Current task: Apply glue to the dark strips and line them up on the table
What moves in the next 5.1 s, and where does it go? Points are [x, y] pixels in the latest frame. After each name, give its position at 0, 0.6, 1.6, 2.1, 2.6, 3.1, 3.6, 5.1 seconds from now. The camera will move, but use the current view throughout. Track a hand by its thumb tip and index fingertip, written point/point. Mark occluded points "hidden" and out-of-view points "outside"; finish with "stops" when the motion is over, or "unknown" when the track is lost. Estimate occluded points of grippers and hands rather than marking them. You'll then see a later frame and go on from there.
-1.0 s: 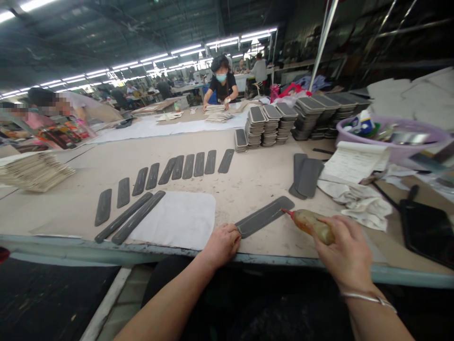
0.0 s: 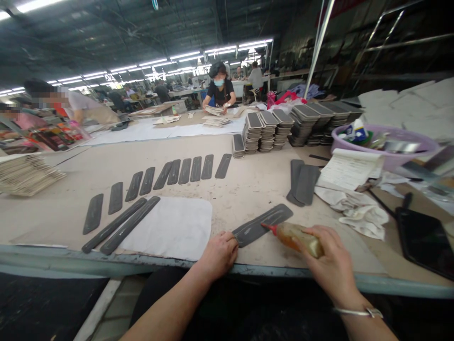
glue squeeze bottle with red nozzle: [296, 239] [313, 220] hidden hidden hidden [382, 235] [381, 234] [275, 252]
dark grey rounded strip: [261, 224] [260, 224] [255, 217] [156, 215] stops
dark grey rounded strip: [306, 184] [306, 184] [306, 184] [306, 184] [306, 184] [306, 184] hidden [263, 233]
left hand: [237, 247]/[236, 252] [237, 246]/[236, 251] [226, 237]/[224, 240] [136, 243]/[138, 245] [128, 247]/[133, 248] [278, 201]/[275, 199] unknown
right hand: [298, 239]/[303, 232] [314, 219]/[323, 215] unknown

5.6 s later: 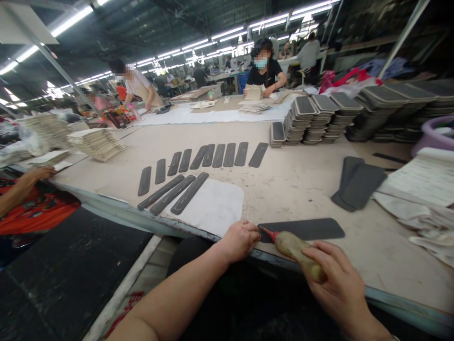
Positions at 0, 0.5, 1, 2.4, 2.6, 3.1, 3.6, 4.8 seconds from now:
glue squeeze bottle with red nozzle: [297, 252] [320, 252] [373, 251] [331, 261] [303, 256] [318, 268] [368, 254] [347, 260]
right hand: [306, 262]/[303, 252] [331, 264]/[329, 253] [382, 258]/[390, 251] [333, 268]/[350, 257] [305, 261]/[314, 253] [326, 274]/[329, 264] [376, 260]/[387, 253] [349, 259]/[361, 256]

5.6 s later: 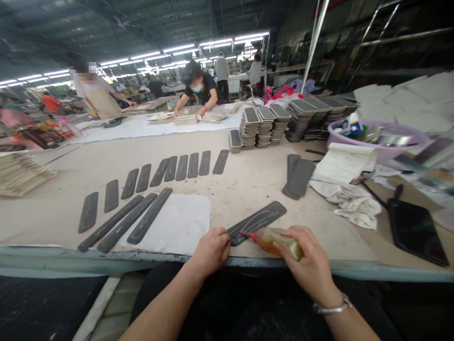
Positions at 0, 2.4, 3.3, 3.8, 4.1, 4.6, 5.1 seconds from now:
glue squeeze bottle with red nozzle: [277, 242] [336, 230] [366, 232] [320, 239] [294, 243] [263, 247] [280, 243]
dark grey rounded strip: [256, 223] [167, 207] [165, 214] stops
dark grey rounded strip: [301, 177] [301, 177] [306, 174] [270, 223] [268, 227] stops
left hand: [229, 242]/[229, 248] [165, 212]/[161, 214] [297, 188]/[295, 189] [237, 231]/[243, 233] [232, 242]/[236, 239] [232, 241]/[234, 244] [233, 240]/[234, 242]
right hand: [280, 241]/[283, 235] [357, 232]/[359, 227] [385, 232]/[386, 232] unknown

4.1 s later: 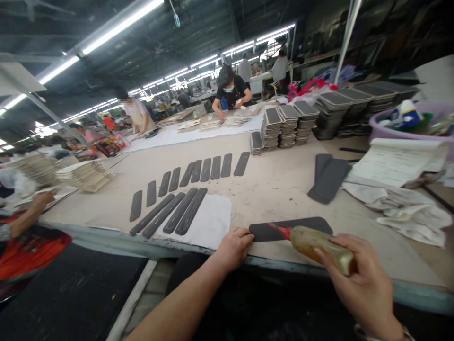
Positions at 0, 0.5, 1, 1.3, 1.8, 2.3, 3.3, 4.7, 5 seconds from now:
glue squeeze bottle with red nozzle: [318, 247] [282, 248] [301, 246] [333, 242] [342, 244] [285, 248] [326, 248] [334, 241] [330, 244]
dark grey rounded strip: [289, 229] [281, 226] [283, 226] [284, 226] [279, 226] [278, 225] [281, 224] stops
right hand: [319, 252]/[331, 242] [290, 253]/[289, 245] [308, 251]/[309, 243] [339, 248]/[344, 240] [342, 248]/[355, 238] [290, 252]/[293, 243] [333, 254]/[338, 244] [336, 246]/[340, 236] [337, 246]/[343, 239]

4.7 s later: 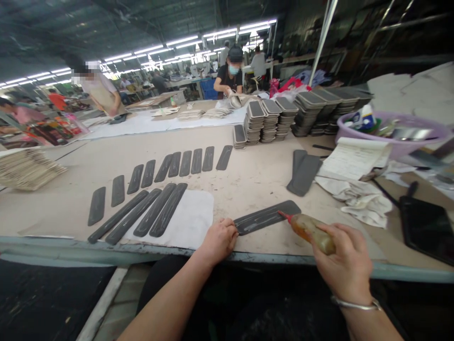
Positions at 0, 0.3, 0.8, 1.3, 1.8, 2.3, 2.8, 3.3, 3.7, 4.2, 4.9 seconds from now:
glue squeeze bottle with red nozzle: [310, 232] [308, 235] [331, 224] [339, 228] [332, 226] [327, 223] [340, 234] [350, 235] [348, 234] [350, 234] [370, 233]
dark grey rounded strip: [265, 218] [264, 217] [262, 217] [262, 217] [264, 217] [259, 216] [264, 216] [242, 142] [252, 160] [235, 163] [237, 160]
left hand: [236, 233]/[237, 236] [235, 231]/[236, 237] [235, 231]/[237, 237] [235, 231]/[236, 236] [235, 230]/[236, 236] [234, 230]/[235, 235] [234, 230]/[235, 233] [226, 124]/[224, 128] [238, 170]/[237, 169] [233, 175]/[232, 175] [239, 169]/[237, 169]
right hand: [312, 236]/[315, 227] [314, 236]/[318, 229] [328, 222]/[340, 219] [337, 226]/[351, 224] unknown

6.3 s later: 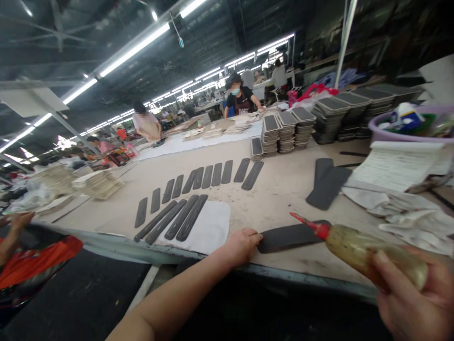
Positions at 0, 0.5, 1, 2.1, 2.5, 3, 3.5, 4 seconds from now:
glue squeeze bottle with red nozzle: [367, 254] [303, 261] [290, 262] [368, 256] [297, 261] [314, 270] [368, 263] [332, 259]
left hand: [257, 244]/[263, 241] [258, 252]/[261, 253] [258, 251]/[259, 257] stops
right hand: [379, 258]/[399, 252] [307, 265]/[313, 256] [298, 267]/[296, 260] [372, 259]/[389, 252] [302, 265]/[306, 255] [320, 274]/[323, 265] [378, 267]/[387, 257] [339, 265]/[341, 256]

